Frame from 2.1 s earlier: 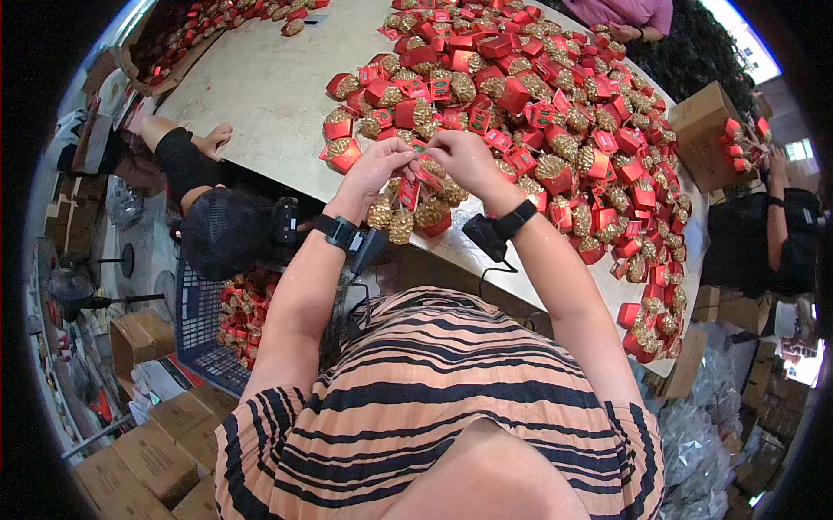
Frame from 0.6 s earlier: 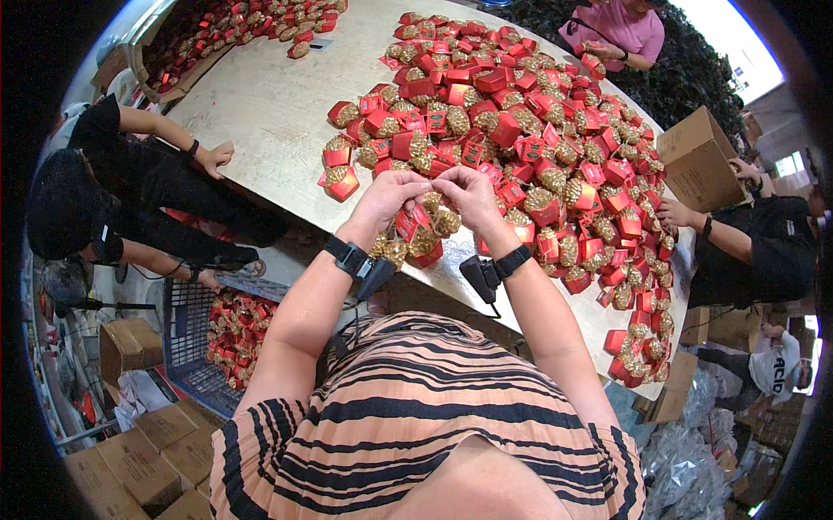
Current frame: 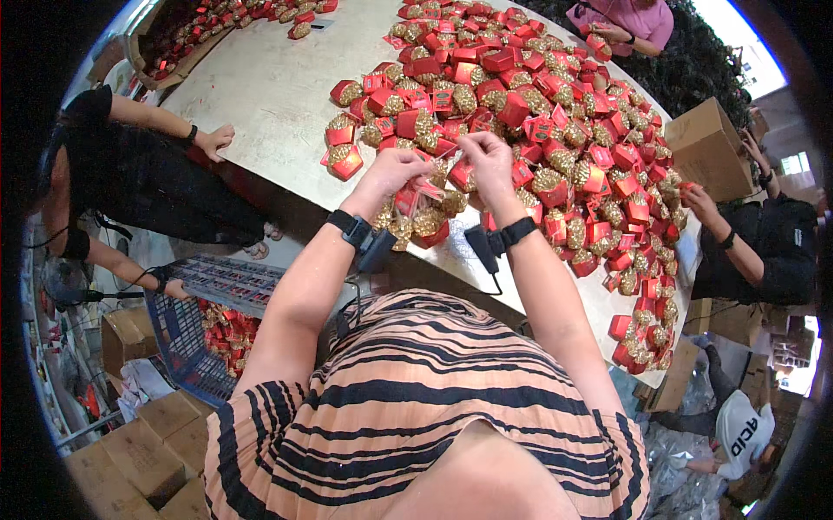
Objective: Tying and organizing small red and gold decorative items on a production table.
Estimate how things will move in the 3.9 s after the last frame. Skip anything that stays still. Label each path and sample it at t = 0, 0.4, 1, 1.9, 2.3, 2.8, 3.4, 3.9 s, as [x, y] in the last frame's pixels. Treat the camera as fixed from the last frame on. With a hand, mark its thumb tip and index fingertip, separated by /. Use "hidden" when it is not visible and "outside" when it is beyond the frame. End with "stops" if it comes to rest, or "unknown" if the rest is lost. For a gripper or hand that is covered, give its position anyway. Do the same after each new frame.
tied bunch of red and gold ornaments: [420, 212] [416, 215] [417, 217] [423, 215] [450, 194] [711, 246] [655, 308] hidden
left hand: [430, 165]/[428, 173] [425, 166]/[431, 163] [423, 164]/[429, 167] [430, 173]/[432, 177] [395, 172]/[402, 158] [358, 154]/[364, 150] [364, 210]/[369, 204] [263, 352]/[269, 344]
right hand: [460, 139]/[459, 141] [429, 166]/[437, 165] [434, 164]/[422, 161] [449, 164]/[450, 168] [487, 103]/[475, 110] unknown

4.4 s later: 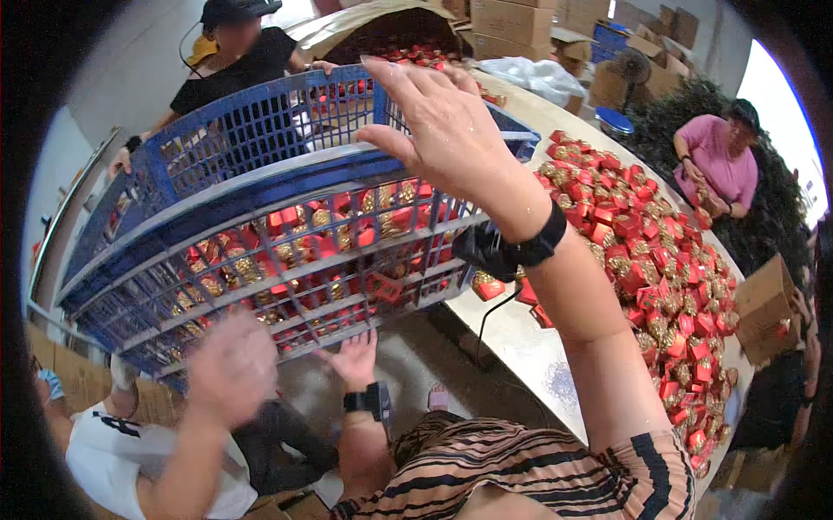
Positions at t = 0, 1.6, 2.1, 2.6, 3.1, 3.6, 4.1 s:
blue plastic crate: [280, 234] [363, 197] [358, 195] [404, 148] [434, 132] [522, 93] [513, 65]
left hand: [280, 328]/[310, 305] [282, 274]/[305, 271] [253, 261]/[272, 257] [272, 227]/[287, 219] [300, 212]/[311, 209] [396, 116]/[383, 123] [383, 105]/[381, 115]
right hand: [377, 139]/[389, 70] [489, 320]/[483, 303] [537, 258]/[539, 249] [499, 317]/[523, 278] [568, 307]/[573, 304] [602, 307]/[599, 306] [595, 298]/[596, 298]

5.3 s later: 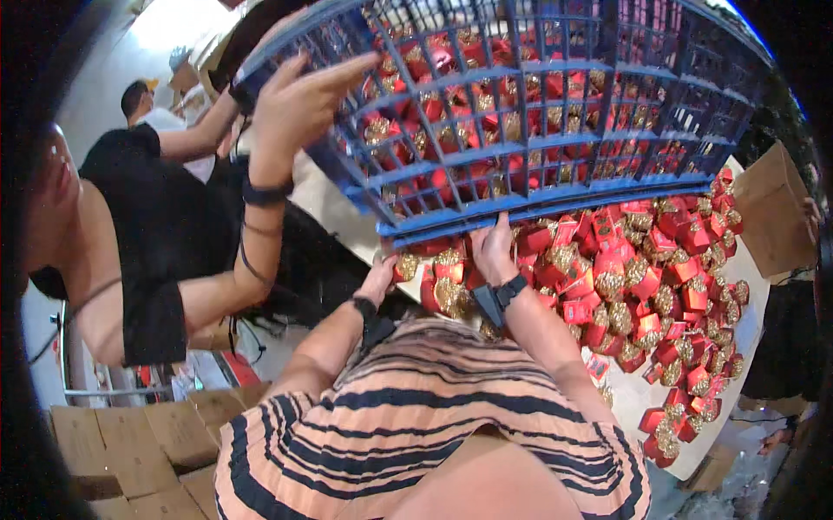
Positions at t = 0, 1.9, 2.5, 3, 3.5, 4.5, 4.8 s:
blue plastic crate: [534, 117] hidden [392, 83] stops
handful of red and gold ornaments: hidden hidden hidden hidden [481, 318] [508, 312] [511, 307]
left hand: [396, 256]/[386, 251] [409, 253]/[409, 255] [410, 262]/[409, 259] [401, 272]/[400, 268] [429, 283]/[419, 294] [460, 257]/[472, 277] [463, 250]/[474, 272]
right hand: [505, 205]/[484, 198] [609, 266]/[616, 256] [633, 316]/[640, 316] [629, 313]/[634, 312] [594, 349]/[605, 361] [592, 311]/[595, 327] [616, 300]/[606, 301]

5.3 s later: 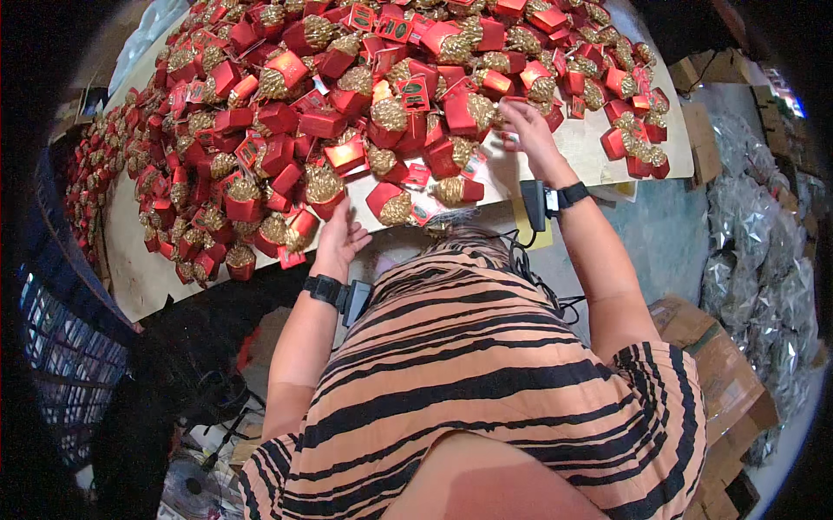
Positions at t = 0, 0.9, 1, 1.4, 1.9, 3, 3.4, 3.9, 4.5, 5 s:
handful of red and gold ornaments: [416, 179] [440, 127] [447, 103] [450, 61] hidden hidden hidden hidden hidden hidden
left hand: [345, 194]/[356, 210] [403, 97]/[435, 112] [399, 68]/[436, 88] [374, 43]/[385, 61] [348, 174]/[360, 174] [402, 299]/[395, 259] [452, 340]/[459, 345] [384, 325]/[394, 321] [481, 284]/[487, 279] [484, 259]/[488, 254]
right hand: [503, 103]/[503, 106] [462, 110]/[450, 105] [476, 73]/[453, 74] [573, 37]/[558, 32] [480, 208]/[462, 195] [463, 278]/[466, 275] [457, 331]/[459, 327] [528, 306]/[531, 299] [550, 229]/[550, 223] [474, 204]/[464, 176]

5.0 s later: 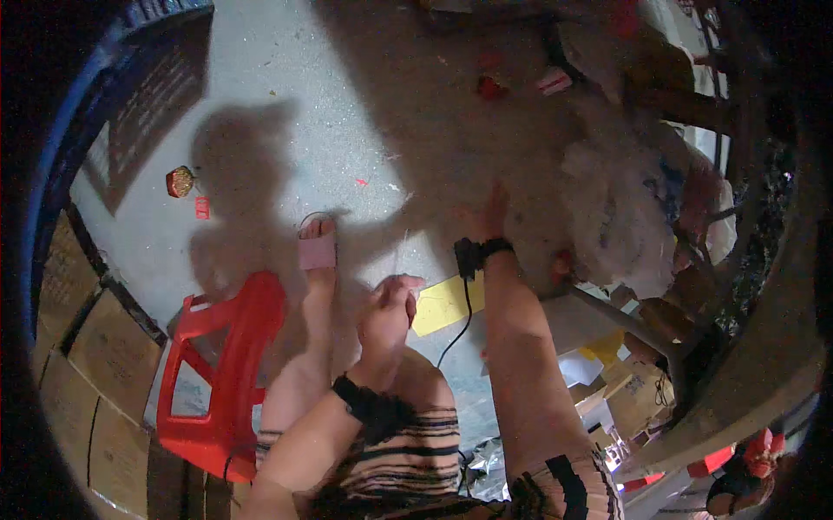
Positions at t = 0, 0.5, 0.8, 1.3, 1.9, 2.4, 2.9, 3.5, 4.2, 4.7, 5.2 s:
bundle of white strings: hidden [468, 171] [448, 174] [382, 233] [443, 210] [428, 194] [451, 177] [321, 135] [259, 231] [249, 238] [256, 226]
left hand: [408, 285]/[420, 287] [390, 255]/[405, 262] [381, 248]/[398, 248] [384, 220]/[395, 236] [437, 208]/[448, 223] [425, 179]/[444, 188] [447, 159]/[467, 176] [282, 165]/[306, 152] [237, 230]/[255, 266] [222, 248]/[248, 280] [229, 231]/[251, 264]
right hand: [455, 204]/[498, 179] [454, 155]/[479, 149] [443, 168]/[443, 170] [422, 269]/[423, 249] [405, 135]/[412, 125] [397, 125]/[402, 120] [473, 229]/[473, 220] [469, 173]/[474, 163] [434, 151]/[435, 148] [359, 162]/[350, 157] [402, 162]/[405, 160]

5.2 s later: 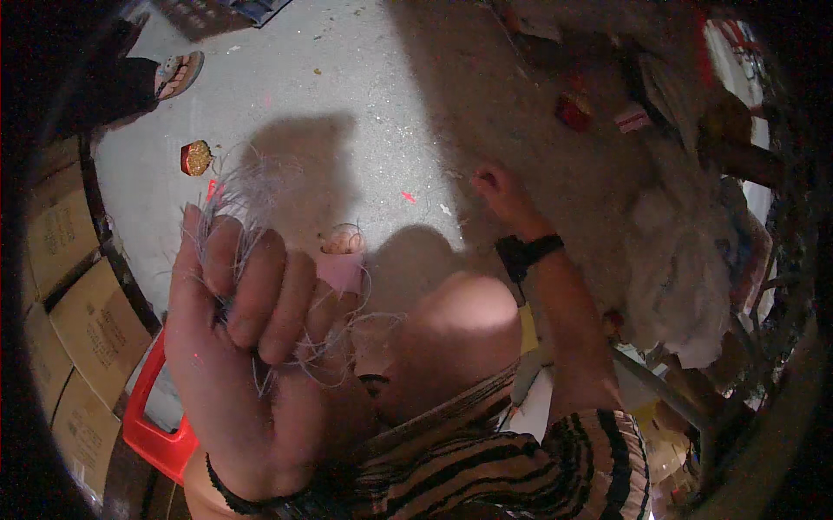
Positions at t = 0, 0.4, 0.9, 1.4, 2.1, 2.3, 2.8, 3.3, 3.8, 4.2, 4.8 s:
bundle of white strings: [245, 214] [252, 206] [267, 216] [265, 218] [297, 224] [319, 199] [487, 231] [444, 181] [378, 227] [321, 184] [201, 131]
left hand: [200, 215]/[216, 288] [217, 257]/[246, 234] [221, 234]/[241, 305] [230, 236]/[245, 296] [268, 249]/[298, 239] [301, 200]/[317, 228] [477, 202]/[517, 235] [399, 218]/[436, 202] [340, 242]/[375, 277] [248, 231]/[266, 330] [333, 232]/[324, 229]
right hand: [474, 182]/[477, 180] [500, 210]/[502, 209] [478, 168]/[482, 161] [454, 169]/[456, 154] [460, 168]/[464, 159] [506, 159]/[510, 148] [463, 348]/[469, 320] [582, 247]/[582, 231] [508, 204]/[513, 200] [552, 247]/[549, 244] [507, 224]/[512, 222]

